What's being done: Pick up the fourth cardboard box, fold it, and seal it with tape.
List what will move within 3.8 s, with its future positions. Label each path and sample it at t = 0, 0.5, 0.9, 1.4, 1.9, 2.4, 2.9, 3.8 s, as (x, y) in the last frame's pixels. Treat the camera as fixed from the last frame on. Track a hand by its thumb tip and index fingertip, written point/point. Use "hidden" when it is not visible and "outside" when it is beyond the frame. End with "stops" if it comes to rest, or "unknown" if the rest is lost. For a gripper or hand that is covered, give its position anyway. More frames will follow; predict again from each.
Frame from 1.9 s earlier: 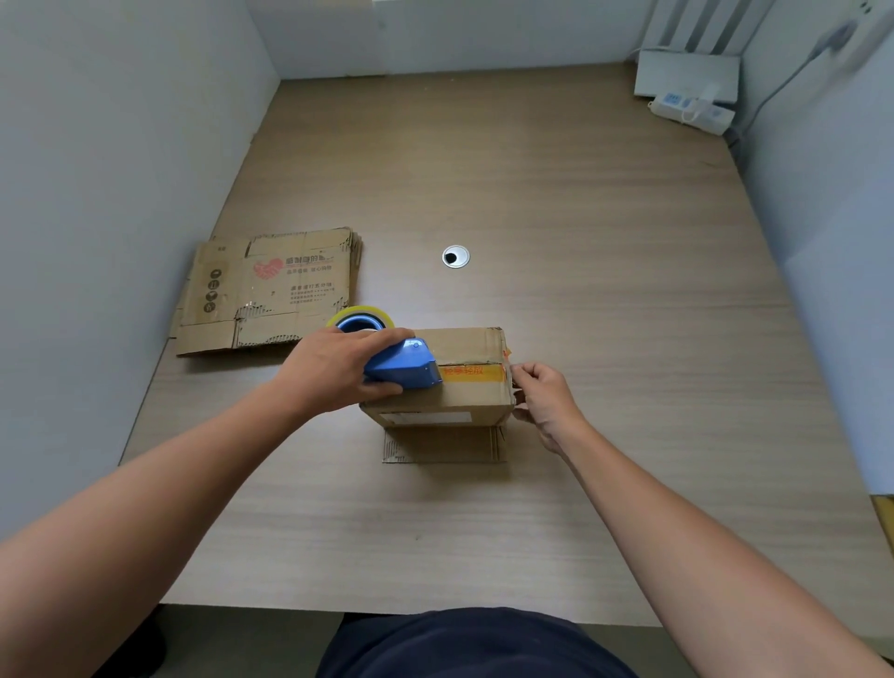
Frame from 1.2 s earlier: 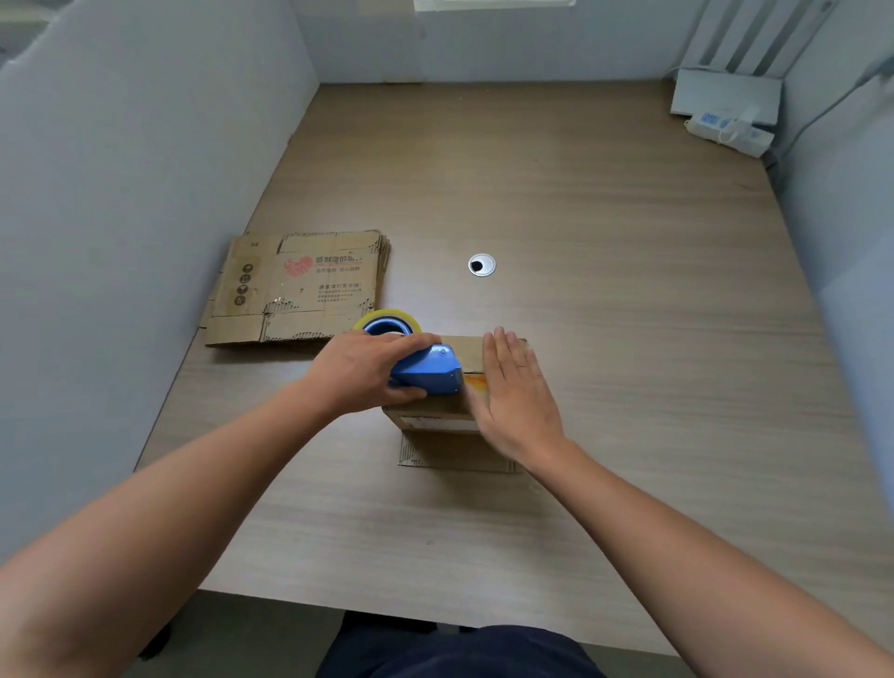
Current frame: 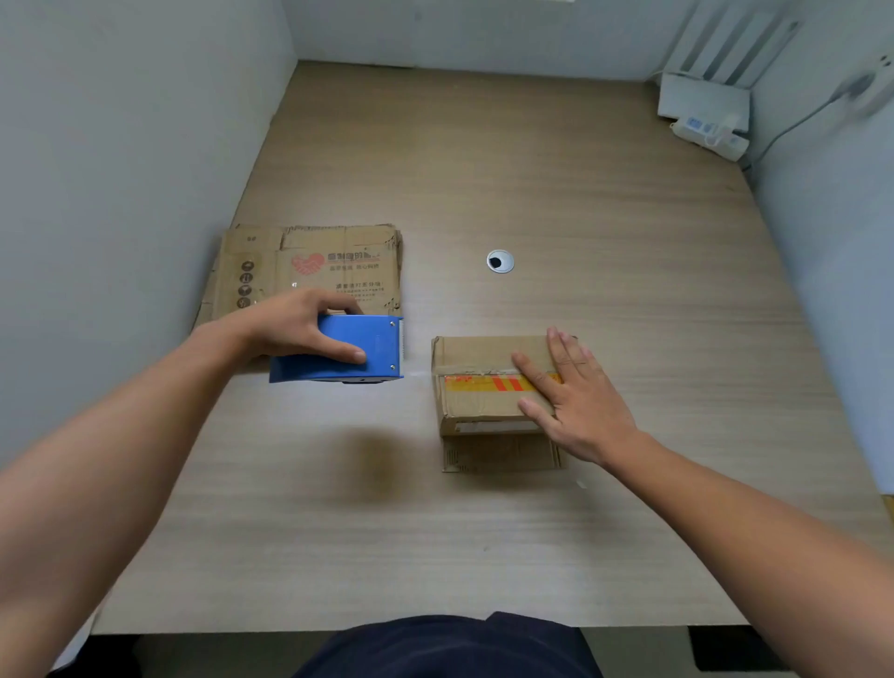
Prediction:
small cardboard box with orange tape: (500, 394) (503, 395) (501, 395) (501, 393) (503, 391) (500, 390) (502, 392) (512, 351)
blue tape dispenser: (339, 350) (339, 354) (340, 366) (362, 375) (340, 391) (337, 374) (343, 367) (429, 355)
left hand: (365, 356)/(361, 330) (366, 363)/(361, 337) (368, 372)/(361, 344) (396, 378)/(375, 350) (370, 390)/(353, 352) (365, 372)/(341, 336) (371, 366)/(349, 326) (443, 382)/(445, 318)
right hand: (527, 393)/(521, 346) (475, 361)/(520, 346) (466, 361)/(489, 322) (444, 360)/(472, 320) (435, 364)/(472, 328) (424, 370)/(463, 330) (419, 383)/(470, 321) (521, 412)/(494, 353)

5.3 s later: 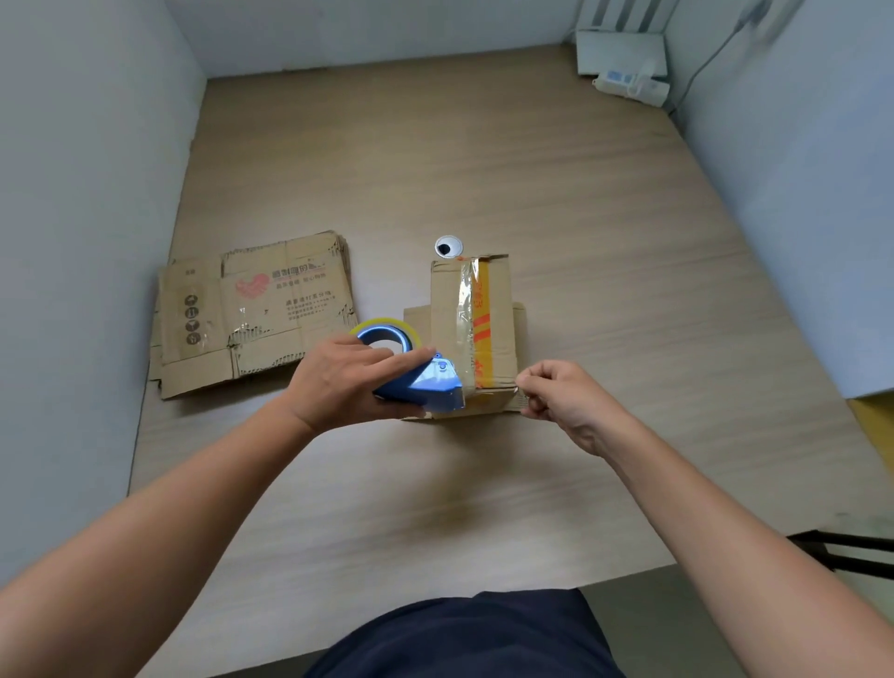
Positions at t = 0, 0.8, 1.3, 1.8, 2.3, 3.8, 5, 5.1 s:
blue tape dispenser: (411, 369) (413, 380) (412, 379) (411, 376) (411, 375) (342, 391) (333, 402) (335, 398)
left hand: (424, 397)/(427, 343) (424, 407)/(431, 349) (425, 405)/(429, 349) (424, 405)/(428, 346) (421, 404)/(425, 344) (368, 393)/(377, 348) (363, 400)/(334, 384) (363, 395)/(337, 378)
right hand: (517, 381)/(519, 385) (517, 388)/(524, 406) (512, 385)/(527, 400) (516, 381)/(499, 387) (538, 360)/(539, 356) (434, 381)/(463, 315) (430, 383)/(430, 335) (427, 381)/(431, 337)

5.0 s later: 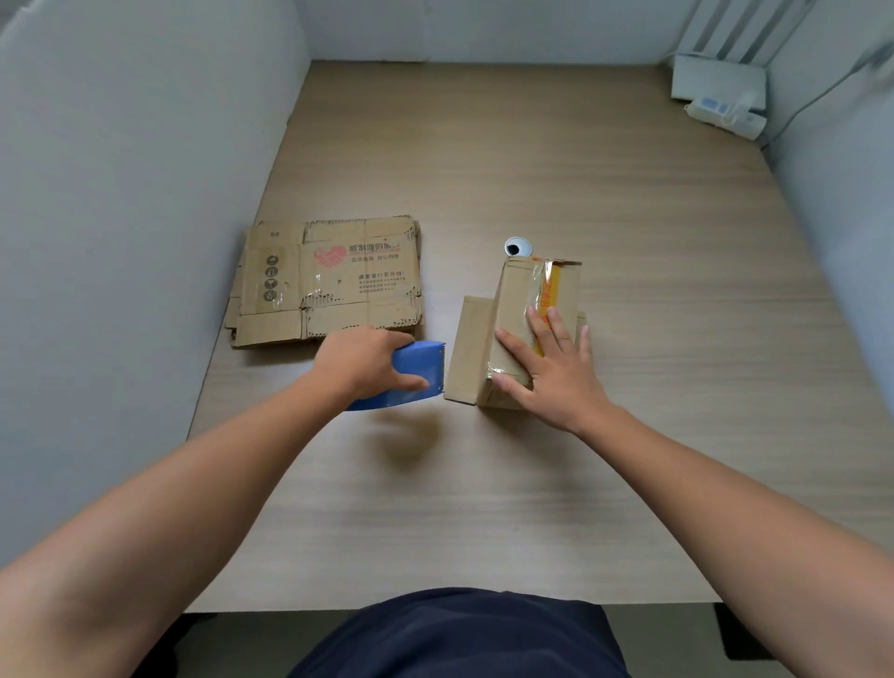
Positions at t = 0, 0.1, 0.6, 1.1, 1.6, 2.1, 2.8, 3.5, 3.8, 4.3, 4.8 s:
small cardboard box with orange tape: (531, 333) (530, 333) (528, 331) (533, 362) (543, 363) (556, 367) (584, 338) (610, 339) stops
blue tape dispenser: (398, 375) (400, 371) (406, 361) (400, 340) (409, 343) (415, 340) (526, 343) (550, 363) (534, 377) (534, 395) (543, 389)
left hand: (427, 377)/(400, 358) (428, 372)/(404, 353) (430, 362)/(406, 341) (427, 337)/(412, 302) (437, 341)/(425, 298) (441, 342)/(428, 291) (533, 369)/(537, 303) (563, 390)/(558, 327) (546, 402)/(538, 336) (548, 420)/(543, 354) (557, 412)/(551, 348)
right hand: (496, 372)/(499, 327) (492, 370)/(499, 329) (481, 363)/(519, 312) (551, 398)/(537, 330) (514, 375)/(513, 317) (492, 385)/(517, 341) (593, 389)/(569, 344) (591, 353)/(598, 359) (636, 367)/(645, 380) (632, 384)/(639, 405) (635, 377)/(643, 401)

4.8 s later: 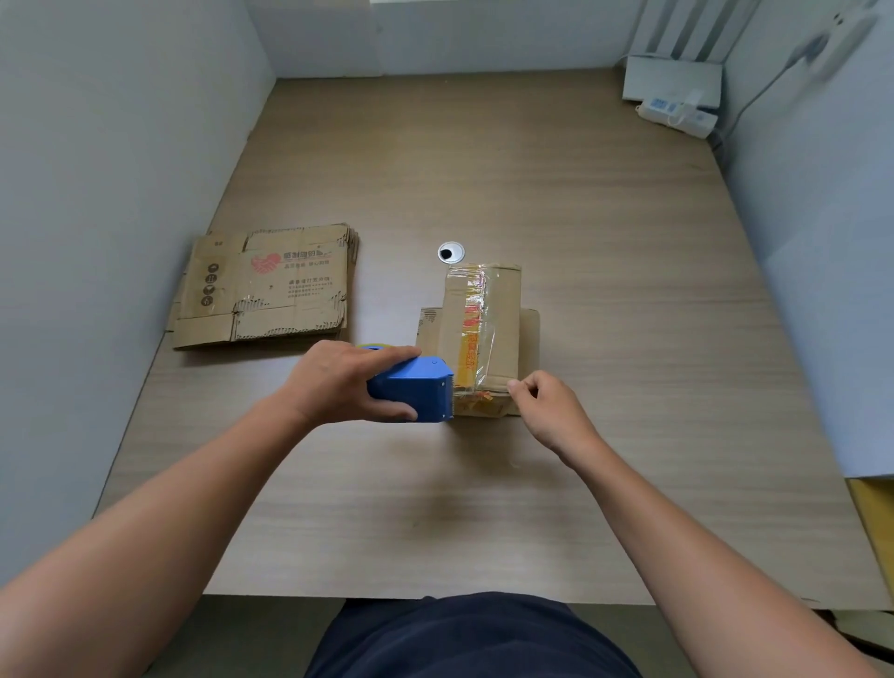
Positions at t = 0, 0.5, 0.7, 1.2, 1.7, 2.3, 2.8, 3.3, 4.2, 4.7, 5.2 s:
small cardboard box with orange tape: (479, 338) (479, 338) (480, 332) (480, 331) (482, 328) (480, 329) (479, 326) (474, 326) (470, 330) (461, 328) (453, 325)
blue tape dispenser: (402, 386) (410, 383) (409, 381) (410, 382) (411, 394) (411, 384) (397, 383) (356, 376) (346, 377) (315, 384) (255, 390)
left hand: (413, 408)/(415, 347) (418, 399)/(420, 343) (420, 398)/(421, 340) (421, 401)/(421, 343) (422, 410)/(417, 355) (420, 398)/(419, 341) (407, 399)/(408, 342) (379, 391)/(371, 336) (382, 389)/(356, 357) (336, 374)/(297, 368) (279, 390)/(246, 376)
right hand: (513, 377)/(521, 400) (506, 372)/(525, 403) (503, 372)/(530, 399) (502, 375)/(543, 384) (507, 375)/(495, 340) (467, 382)/(454, 343) (468, 380)/(450, 341) (470, 389)/(433, 356) (463, 390)/(423, 366) (436, 384)/(429, 373) (424, 384)/(429, 374)

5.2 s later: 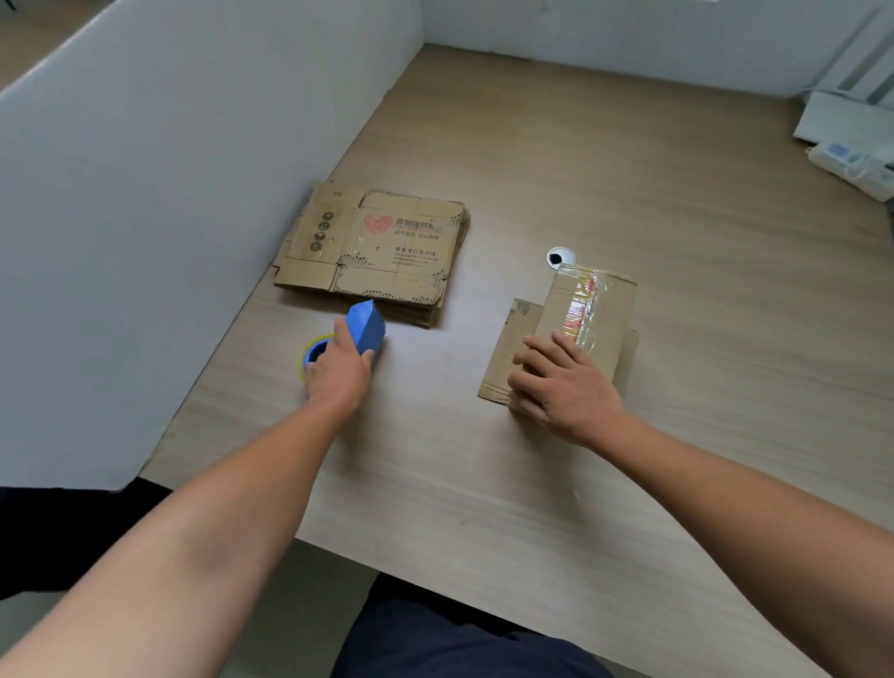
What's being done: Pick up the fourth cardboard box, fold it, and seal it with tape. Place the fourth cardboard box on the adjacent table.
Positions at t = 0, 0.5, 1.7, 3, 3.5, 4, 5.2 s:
small cardboard box with orange tape: (573, 340) (575, 337) (617, 331) (509, 342) (495, 355) (498, 354) (627, 424)
left hand: (367, 352)/(340, 330) (377, 352)/(342, 326) (557, 350)/(551, 297) (482, 348)/(473, 312) (488, 415)/(459, 303) (496, 316)/(500, 279) (578, 392)/(584, 379)
right hand: (518, 390)/(522, 381) (514, 385)/(516, 370) (709, 389)/(673, 381) (548, 382)/(542, 381) (508, 418)/(540, 337) (504, 427)/(543, 337) (675, 507)/(668, 503)

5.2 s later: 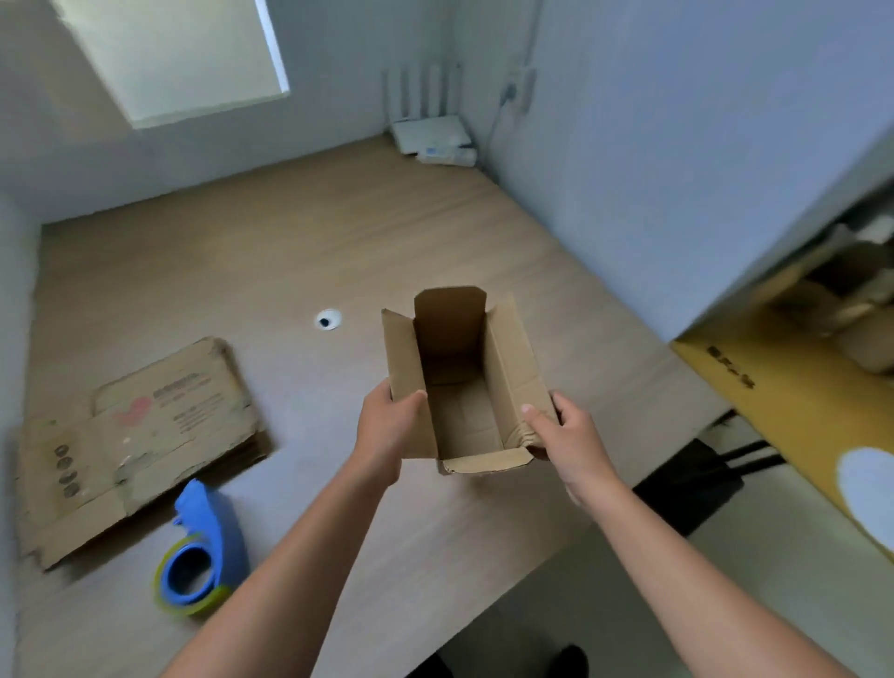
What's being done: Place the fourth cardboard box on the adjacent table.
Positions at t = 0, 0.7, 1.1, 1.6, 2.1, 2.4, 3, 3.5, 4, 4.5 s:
small cardboard box with orange tape: (461, 384) outside outside outside outside outside (841, 289) (840, 282) (854, 299) (854, 299)
left hand: (419, 392)/(415, 381) outside outside outside outside outside/(883, 316) (829, 301)/(819, 283) (810, 293)/(797, 281) (848, 319)/(828, 302) (764, 392)/(720, 357)
right hand: (522, 406)/(518, 408) outside outside outside outside outside (852, 333)/(846, 338) (848, 320)/(844, 322) outside (844, 392)/(789, 343)

